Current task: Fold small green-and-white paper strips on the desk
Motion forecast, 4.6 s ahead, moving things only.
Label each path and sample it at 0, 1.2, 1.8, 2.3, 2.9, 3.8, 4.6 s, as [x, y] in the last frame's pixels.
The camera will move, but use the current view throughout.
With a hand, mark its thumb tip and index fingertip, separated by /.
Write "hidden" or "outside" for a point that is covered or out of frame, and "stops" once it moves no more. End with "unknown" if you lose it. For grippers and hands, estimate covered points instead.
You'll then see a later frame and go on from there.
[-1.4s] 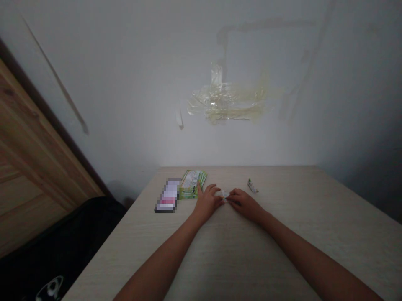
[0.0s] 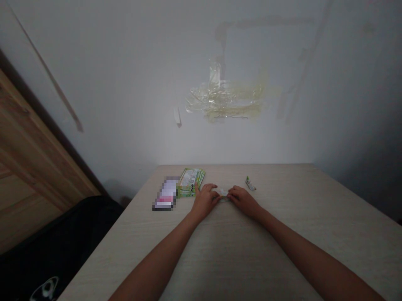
right hand: [229, 196]/[227, 199] [228, 195]/[225, 194] [228, 195]/[226, 194] [232, 192]/[229, 190] [231, 196]/[226, 187] [229, 196]/[225, 192] [228, 193]/[225, 191]

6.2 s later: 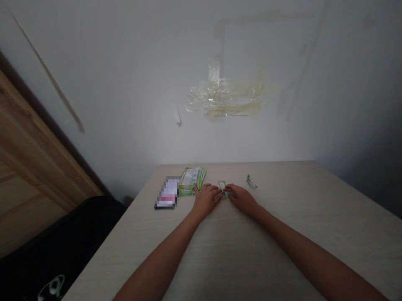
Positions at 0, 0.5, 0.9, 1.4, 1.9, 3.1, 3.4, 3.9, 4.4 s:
right hand: [230, 195]/[225, 189] [230, 195]/[223, 186] [230, 195]/[223, 187] [229, 193]/[221, 190] [228, 196]/[221, 192] [230, 203]/[225, 203] [233, 194]/[227, 190] [232, 196]/[227, 189] [229, 191]/[224, 188]

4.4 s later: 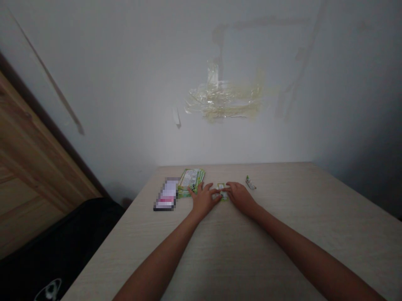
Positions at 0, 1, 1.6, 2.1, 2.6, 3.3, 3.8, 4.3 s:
right hand: [229, 192]/[223, 189] [228, 192]/[224, 188] [229, 194]/[223, 186] [231, 194]/[225, 182] [231, 195]/[225, 181] [230, 196]/[227, 195] [231, 198]/[227, 197] [230, 199]/[227, 198]

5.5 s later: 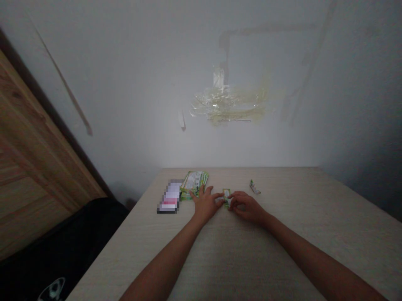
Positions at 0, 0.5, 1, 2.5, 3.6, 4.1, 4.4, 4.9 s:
left hand: [224, 201]/[223, 194] [225, 202]/[224, 196] [225, 202]/[224, 196] [223, 202]/[222, 197] [219, 200]/[223, 196] [222, 196]/[220, 190] [219, 195]/[220, 192] [219, 195]/[219, 193]
right hand: [235, 209]/[231, 210] [234, 203]/[230, 202] [232, 196]/[229, 192] [233, 204]/[230, 190] [234, 198]/[231, 191] [238, 191]/[237, 192] [240, 189]/[240, 190] [234, 200]/[230, 198]

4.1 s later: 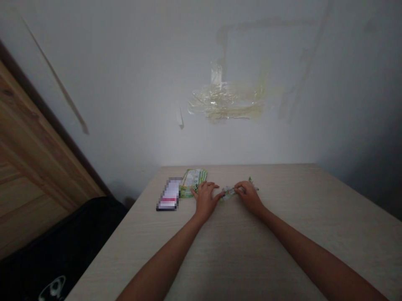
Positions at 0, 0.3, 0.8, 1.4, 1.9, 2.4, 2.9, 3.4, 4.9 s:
small green-and-white paper strip: [229, 193] [228, 188] [224, 192] [224, 196] [226, 200] stops
left hand: [221, 194]/[219, 188] [218, 192]/[219, 189] [218, 192]/[218, 190] [222, 199]/[220, 192] [221, 199]/[224, 195] stops
right hand: [236, 188]/[235, 189] [238, 186]/[239, 187] [233, 197]/[229, 195] [231, 196]/[228, 193] [231, 197]/[230, 191] [232, 197]/[232, 192] [232, 198]/[232, 192] [232, 199]/[232, 193] [232, 199]/[232, 197]

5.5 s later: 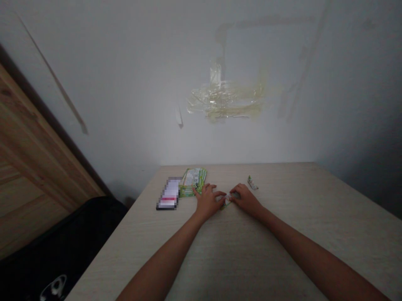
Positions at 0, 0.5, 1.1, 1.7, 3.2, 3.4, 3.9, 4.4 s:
small green-and-white paper strip: [227, 199] [224, 196] [223, 195] stops
right hand: [231, 198]/[231, 194] [232, 197]/[229, 194] [233, 199]/[225, 198] [235, 201]/[226, 202] [232, 199]/[225, 199] [233, 199]/[224, 198] [234, 198]/[230, 196] [232, 197]/[231, 195]

